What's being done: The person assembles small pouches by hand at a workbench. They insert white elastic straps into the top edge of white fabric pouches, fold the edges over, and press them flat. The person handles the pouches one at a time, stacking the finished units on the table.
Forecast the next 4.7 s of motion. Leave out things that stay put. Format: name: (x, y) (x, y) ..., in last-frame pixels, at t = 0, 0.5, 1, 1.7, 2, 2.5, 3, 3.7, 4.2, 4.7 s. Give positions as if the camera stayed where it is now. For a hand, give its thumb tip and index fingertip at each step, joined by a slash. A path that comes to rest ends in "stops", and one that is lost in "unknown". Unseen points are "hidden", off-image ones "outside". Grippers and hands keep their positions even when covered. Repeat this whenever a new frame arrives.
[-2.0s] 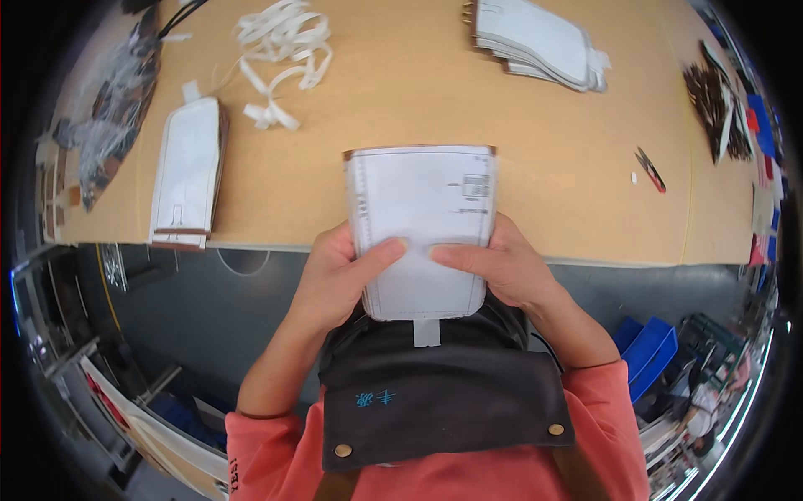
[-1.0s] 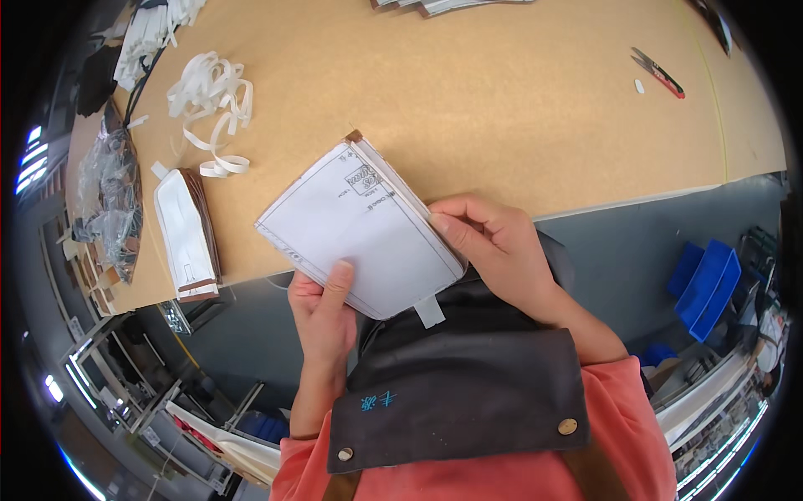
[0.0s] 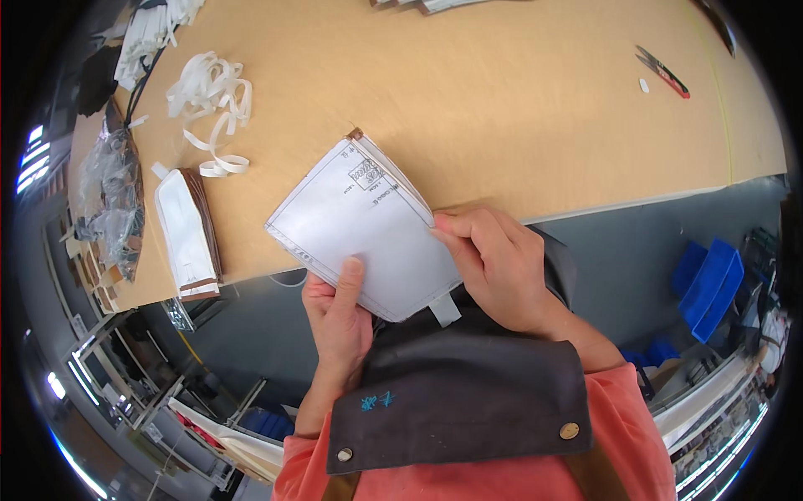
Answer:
white fabric pouch with brown trim: (370, 230) (366, 231) (378, 241) (378, 231) (400, 238) (397, 245) (397, 248) (402, 250) (417, 238) (409, 257)
left hand: (348, 260)/(348, 234) (342, 263)/(342, 232) (358, 270)/(359, 240) (364, 259)/(362, 232) (376, 252)/(374, 219) (352, 248)/(353, 213) (358, 254)/(353, 218) (370, 251)/(364, 219) (380, 247)/(340, 212) (363, 238)/(357, 200)
right hand: (439, 234)/(447, 220) (417, 250)/(412, 183) (433, 214)/(415, 196) (427, 219)/(413, 179) (440, 219)/(425, 187) (442, 225)/(427, 178) (443, 226)/(429, 188) (441, 221)/(427, 191) (457, 220)/(462, 173) (428, 220)/(413, 198)

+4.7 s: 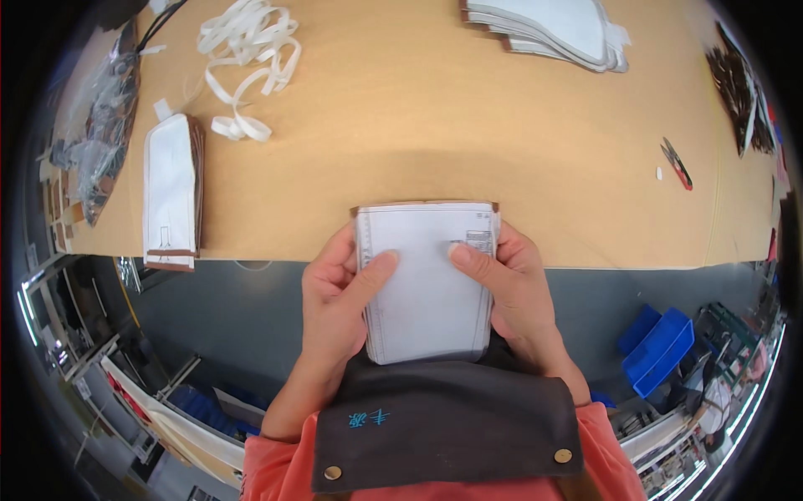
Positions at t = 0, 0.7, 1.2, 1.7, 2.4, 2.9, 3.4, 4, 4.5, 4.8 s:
white fabric pouch with brown trim: (425, 281) (414, 287) (424, 278) (432, 284) (431, 305) (503, 326) (532, 350) (555, 204) (336, 323) (407, 342)
left hand: (384, 251)/(379, 209) (366, 253)/(343, 214) (384, 258)/(348, 213) (398, 288)/(354, 240) (401, 329)/(363, 286) (443, 370)/(422, 355) (469, 390)/(472, 410) (476, 343)/(460, 277) (264, 323)/(282, 260) (363, 322)/(376, 285)
right hand: (455, 249)/(441, 223) (453, 260)/(481, 198) (457, 262)/(490, 197) (462, 287)/(491, 221) (463, 324)/(492, 265) (510, 318)/(517, 281) (517, 320)/(518, 301) (553, 276)/(542, 218) (533, 320)/(540, 247) (459, 345)/(446, 275)

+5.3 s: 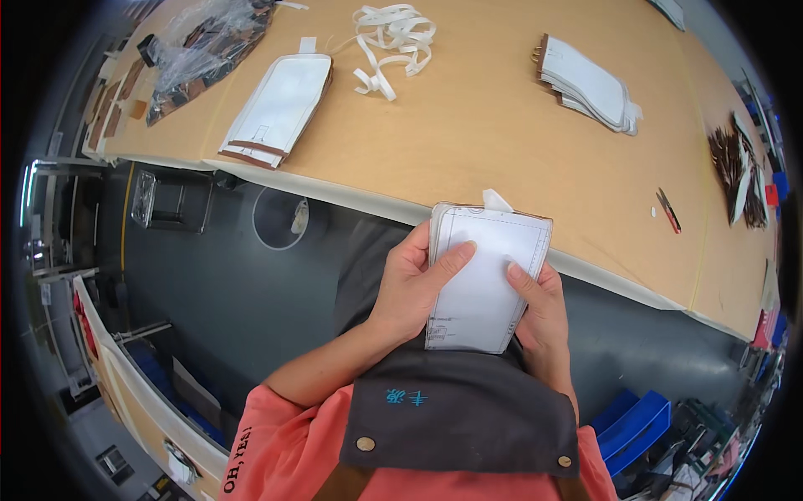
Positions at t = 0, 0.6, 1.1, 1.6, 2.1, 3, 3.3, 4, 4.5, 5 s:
white fabric pouch with brown trim: (483, 278) (488, 270) (477, 272) (476, 271) (483, 257) (473, 257) (473, 257) (470, 258) (459, 246) (455, 248)
left hand: (465, 243)/(473, 222) (461, 251)/(450, 203) (432, 202)/(448, 199) (434, 204)/(434, 205) (464, 258)/(441, 198) (450, 214)/(453, 186) (447, 218)/(445, 186) (454, 221)/(444, 185) (430, 217)/(428, 190) (420, 223)/(421, 204)
right hand: (510, 265)/(502, 244) (512, 263)/(505, 240) (507, 268)/(499, 245) (503, 266)/(494, 244) (509, 255)/(499, 236) (499, 253)/(488, 236) (494, 255)/(485, 237) (493, 255)/(484, 236) (482, 241)/(473, 220) (496, 229)/(487, 196)

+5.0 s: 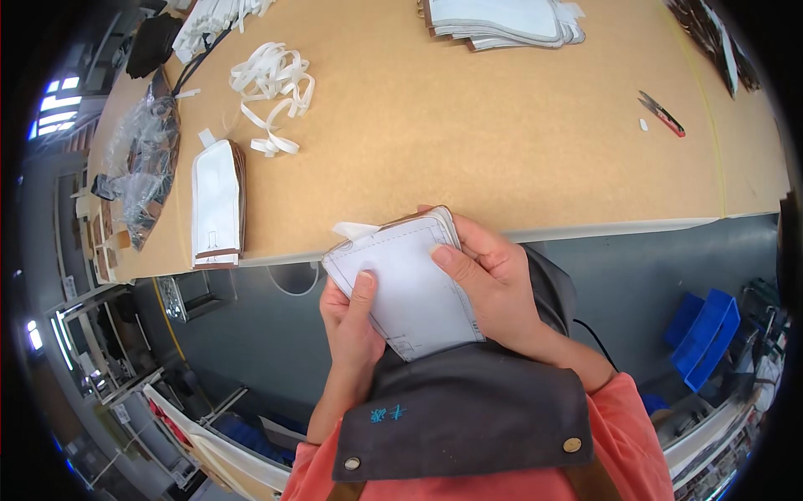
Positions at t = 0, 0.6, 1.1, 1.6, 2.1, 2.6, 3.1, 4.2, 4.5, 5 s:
white fabric pouch with brown trim: (408, 283) (419, 283) (420, 285) (417, 283) (415, 281) (417, 284) (420, 287) (408, 305) (412, 317) (386, 327)
left hand: (365, 272)/(365, 244) (379, 270)/(377, 243) (388, 274)/(387, 245) (384, 273)/(382, 246) (380, 272)/(377, 244) (381, 273)/(380, 247) (387, 278)/(382, 249) (365, 291)/(367, 260) (369, 303)/(369, 269) (324, 334)/(317, 273)
right hand: (436, 252)/(419, 213) (442, 237)/(430, 201) (460, 224)/(441, 212) (450, 250)/(436, 210) (448, 253)/(444, 201) (448, 250)/(451, 202) (452, 251)/(457, 213) (443, 285)/(456, 242) (448, 299)/(461, 264) (427, 334)/(421, 286)

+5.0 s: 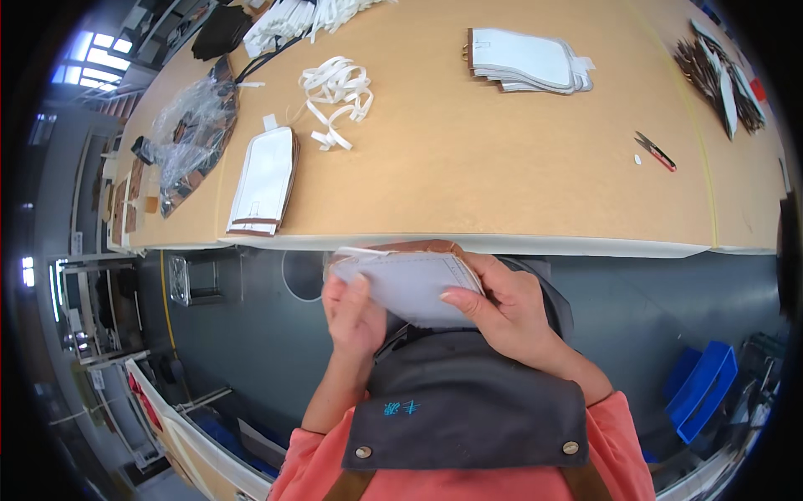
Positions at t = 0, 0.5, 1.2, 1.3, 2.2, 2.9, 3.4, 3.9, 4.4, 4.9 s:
white fabric pouch with brown trim: (412, 286) (437, 293) (434, 296) (432, 291) (444, 282) (475, 242) (461, 249) (457, 236) (454, 248) (452, 274)
left hand: (357, 281)/(359, 235) (418, 316)/(426, 280) (417, 308)/(425, 290) (414, 303)/(422, 285) (441, 299)/(437, 274) (408, 272)/(361, 238) (411, 251)/(395, 244) (409, 227)/(398, 219) (438, 264)/(433, 234) (439, 281)/(442, 264)
right hand: (445, 295)/(446, 255) (461, 294)/(452, 268) (458, 295)/(450, 273) (457, 290)/(448, 269) (463, 277)/(454, 258) (504, 253)/(504, 230) (506, 257)/(507, 236) (497, 241)/(497, 220) (471, 256)/(466, 236) (466, 273)/(462, 256)

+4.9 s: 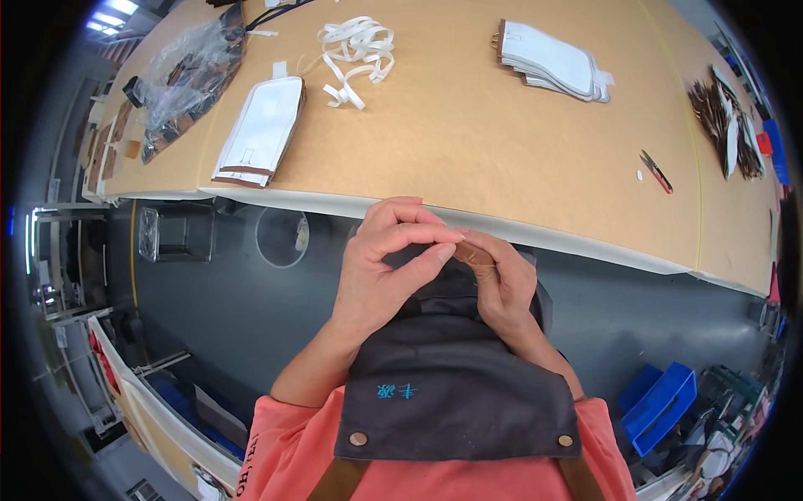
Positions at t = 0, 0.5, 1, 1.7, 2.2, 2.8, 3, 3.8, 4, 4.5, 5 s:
white fabric pouch with brown trim: (457, 249) (445, 232) (481, 258) (529, 287) (508, 269) (478, 245) (479, 248) (465, 271) (515, 211) (459, 212) (446, 252)
left hand: (446, 254)/(453, 236) (426, 258)/(416, 240) (443, 287)/(446, 273) (489, 299)/(499, 281) (469, 270)/(474, 258) (449, 219)/(438, 182) (447, 220)/(447, 179) (453, 222)/(458, 186) (428, 205)/(397, 148) (423, 213)/(427, 185) (424, 216)/(410, 175)
right hand: (467, 252)/(467, 232) (468, 256)/(473, 228) (516, 270)/(518, 265) (537, 283)/(542, 260) (516, 279)/(517, 261) (511, 247)/(511, 220) (511, 247)/(512, 220) (499, 248)/(494, 224) (562, 224)/(549, 200) (603, 213)/(619, 172) (481, 207)/(481, 173)

